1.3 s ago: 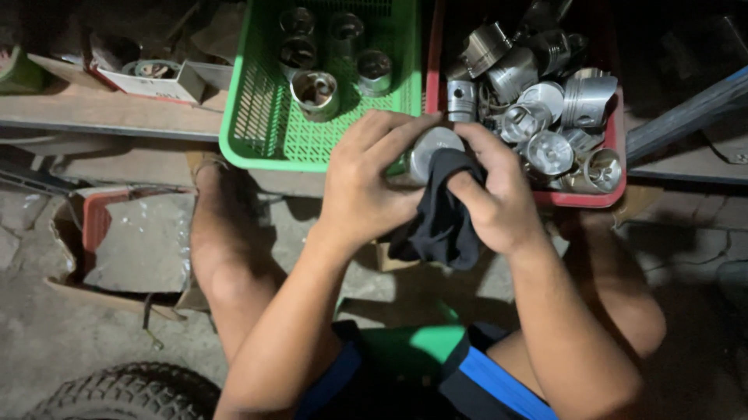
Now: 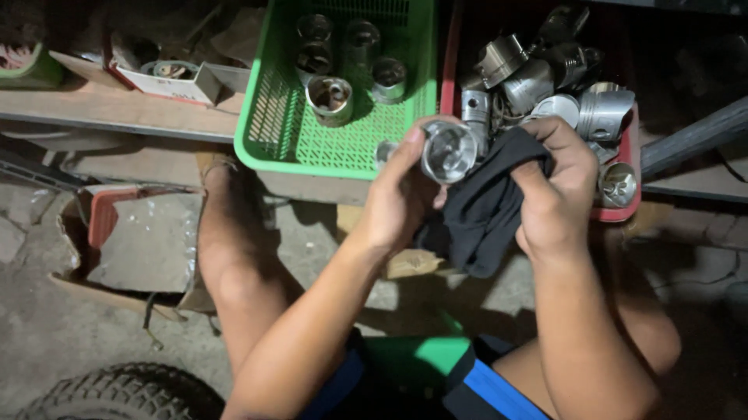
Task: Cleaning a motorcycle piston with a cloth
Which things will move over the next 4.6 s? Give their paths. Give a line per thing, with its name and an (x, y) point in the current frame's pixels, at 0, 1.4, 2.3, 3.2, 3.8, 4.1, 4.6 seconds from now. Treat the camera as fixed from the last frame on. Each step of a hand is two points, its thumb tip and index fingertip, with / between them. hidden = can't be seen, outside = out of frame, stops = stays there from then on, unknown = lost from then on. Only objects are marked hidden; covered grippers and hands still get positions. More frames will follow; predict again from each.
small silver piston: (449, 152) (444, 175) (448, 147) (425, 182) (424, 172) (427, 178) (417, 170)
black cloth: (485, 204) (458, 233) (432, 220) (427, 246) (423, 239) (426, 244) (418, 238)
left hand: (417, 129)/(458, 121) (462, 168)/(451, 160) (431, 151)/(453, 109) (468, 166)/(432, 167) (457, 155)/(430, 152) (458, 169)/(440, 163) (452, 155)/(440, 141)
right hand: (509, 144)/(516, 140) (463, 165)/(460, 167) (453, 169)/(427, 150) (436, 194)/(422, 172) (421, 183)/(414, 173) (423, 192)/(419, 190) (429, 190)/(420, 188)

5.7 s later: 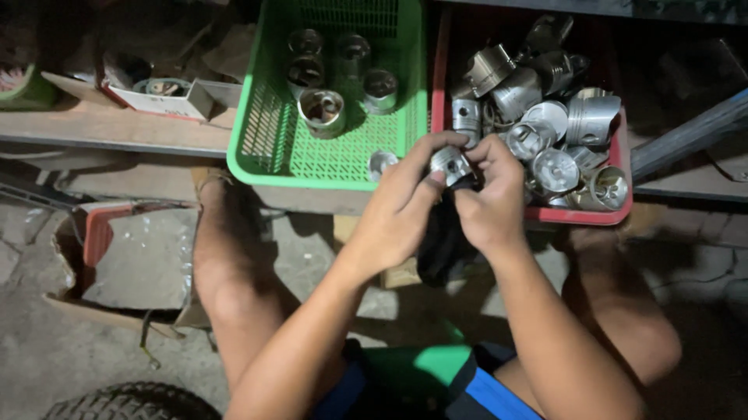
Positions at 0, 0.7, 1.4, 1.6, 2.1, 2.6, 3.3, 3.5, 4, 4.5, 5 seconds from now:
small silver piston: (450, 166) (438, 172) (430, 161) (451, 170) (449, 179) (459, 174) (403, 161) (389, 154) (365, 160) (341, 166) (341, 166)
black cloth: (444, 237) (449, 228) (436, 228) (441, 233) (441, 255) (442, 235) (442, 225) (416, 234) (431, 237) (435, 227) (460, 209)
left hand: (441, 170)/(471, 132) (437, 164)/(452, 139) (435, 149)/(448, 135) (444, 169)/(456, 139) (462, 192)/(468, 139) (442, 182)/(470, 132) (420, 180)/(396, 144) (402, 180)/(384, 91) (368, 162)/(348, 162) (457, 191)/(454, 134) (454, 196)/(456, 170)
right hand: (452, 172)/(465, 162) (451, 177)/(447, 153) (441, 174)/(446, 145) (442, 172)/(435, 166) (430, 181)/(446, 156) (458, 180)/(454, 178) (440, 188)/(423, 148) (441, 197)/(417, 145) (425, 192)/(405, 164) (458, 184)/(457, 145) (486, 171)/(509, 147)

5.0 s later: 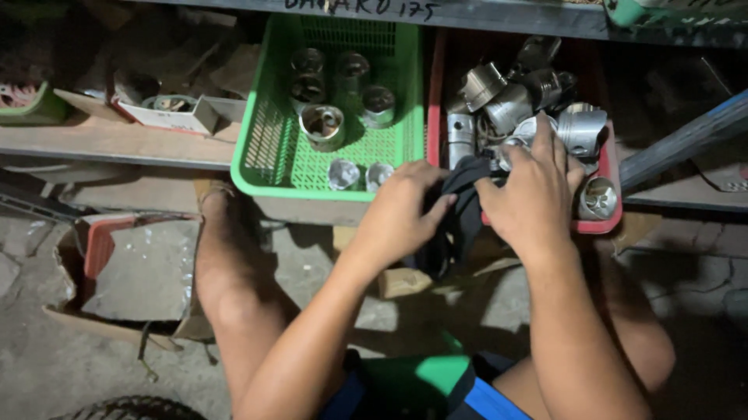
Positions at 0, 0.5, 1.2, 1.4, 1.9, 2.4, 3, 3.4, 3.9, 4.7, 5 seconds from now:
silver grooved piston: (514, 147) (510, 138) (456, 143) (451, 159) (434, 191) (420, 201) (420, 201) (422, 204) (426, 208) (425, 210) (422, 215)
black cloth: (456, 216) (457, 212) (453, 220) (454, 236) (459, 243) (457, 238) (458, 245) (455, 253) (460, 252) (452, 250) (447, 254)
left hand: (449, 203)/(451, 178) (444, 198)/(451, 177) (451, 177)/(443, 114) (449, 183)/(445, 125) (467, 242)/(460, 149) (447, 223)/(432, 179) (445, 223)/(442, 177) (441, 223)/(441, 179) (449, 230)/(446, 183) (451, 237)/(445, 192) (442, 240)/(441, 194)
right hand: (480, 179)/(502, 156) (481, 176)/(520, 129) (473, 164)/(472, 152) (472, 170)/(462, 157) (462, 165)/(455, 167) (452, 196)/(456, 187) (442, 208)/(451, 199) (438, 204)/(459, 206) (448, 206)/(463, 209) (438, 216)/(457, 212) (435, 215)/(461, 217)

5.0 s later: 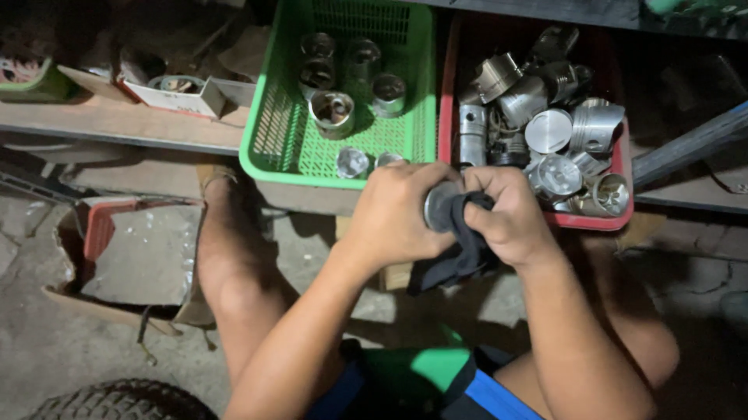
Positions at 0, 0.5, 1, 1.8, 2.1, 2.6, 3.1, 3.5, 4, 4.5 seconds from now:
silver grooved piston: (439, 207) (433, 204) (428, 192) (433, 201) (435, 204) (431, 197) (426, 177) (431, 193) (401, 175) (426, 200)
black cloth: (458, 247) (449, 245) (437, 247) (453, 245) (453, 239) (450, 237) (457, 218) (460, 214) (436, 201) (466, 194)
left hand: (455, 233)/(456, 186) (444, 232)/(445, 185) (431, 218)/(438, 175) (442, 239)/(441, 188) (431, 234)/(438, 189) (439, 220)/(435, 177) (464, 179)/(446, 152) (466, 196)/(459, 182) (430, 165)/(433, 163) (455, 214)/(452, 201)
right hand: (448, 208)/(474, 210) (442, 211)/(463, 205) (430, 211)/(451, 195) (455, 206)/(467, 196) (435, 223)/(453, 190) (454, 191)/(449, 171) (483, 157)/(474, 149) (482, 162)/(482, 151) (480, 163)/(491, 157) (491, 137)/(500, 124)

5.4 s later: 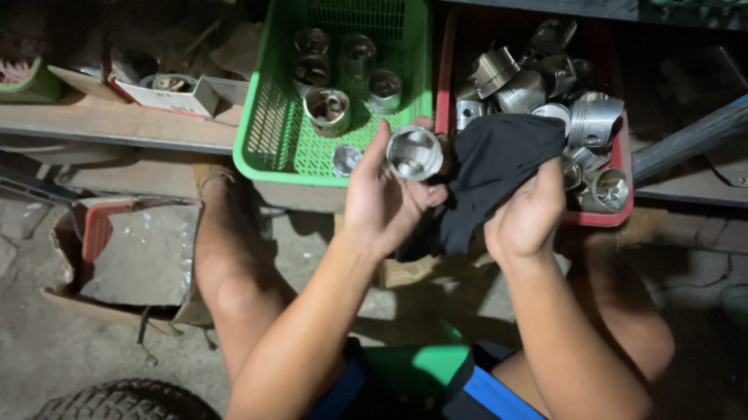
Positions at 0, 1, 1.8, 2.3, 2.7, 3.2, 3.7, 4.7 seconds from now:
silver grooved piston: (415, 153) (418, 152) (426, 151) (400, 163) (400, 171) (411, 170) (391, 167) (401, 152)
black cloth: (491, 175) (453, 202) (425, 240) (428, 237) (438, 249) (409, 263) (393, 218) (413, 197)
left hand: (383, 122)/(433, 123) (379, 124)/(432, 124) (412, 140)/(423, 123) (414, 156)/(411, 154) (429, 168)/(417, 142) (409, 147)/(435, 153) (361, 127)/(396, 140) (398, 143)/(410, 133)
right hand: (529, 146)/(476, 140) (452, 159)/(453, 150) (419, 216)/(410, 153) (445, 215)/(409, 170) (426, 221)/(437, 217) (427, 220)/(396, 185) (367, 248)/(363, 207) (394, 220)/(399, 158)

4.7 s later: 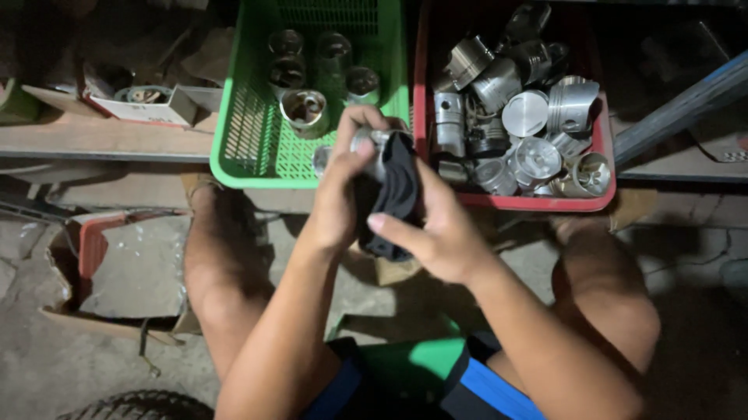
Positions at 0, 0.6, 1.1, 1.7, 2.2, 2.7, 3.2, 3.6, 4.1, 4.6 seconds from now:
silver grooved piston: (374, 152) (376, 164) (371, 158) (375, 170) (374, 173) (385, 166) (384, 175) (375, 174) (372, 176) (381, 179)
black cloth: (393, 196) (387, 222) (397, 206) (405, 212) (395, 206) (399, 217) (397, 206) (387, 216) (420, 205) (422, 211)
left hand: (369, 144)/(383, 132) (365, 122)/(385, 132) (353, 131)/(379, 133) (383, 148)/(393, 147) (362, 145)/(385, 149) (371, 144)/(397, 139) (373, 145)/(403, 152) (359, 131)/(385, 142) (365, 141)/(399, 146) (368, 137)/(408, 144)
right hand: (374, 221)/(377, 157) (393, 216)/(386, 179) (390, 215)/(380, 165) (387, 218)/(382, 170) (383, 228)/(379, 186) (387, 209)/(387, 162) (389, 216)/(389, 201) (381, 228)/(366, 207) (416, 195)/(417, 185) (433, 192)/(430, 172)

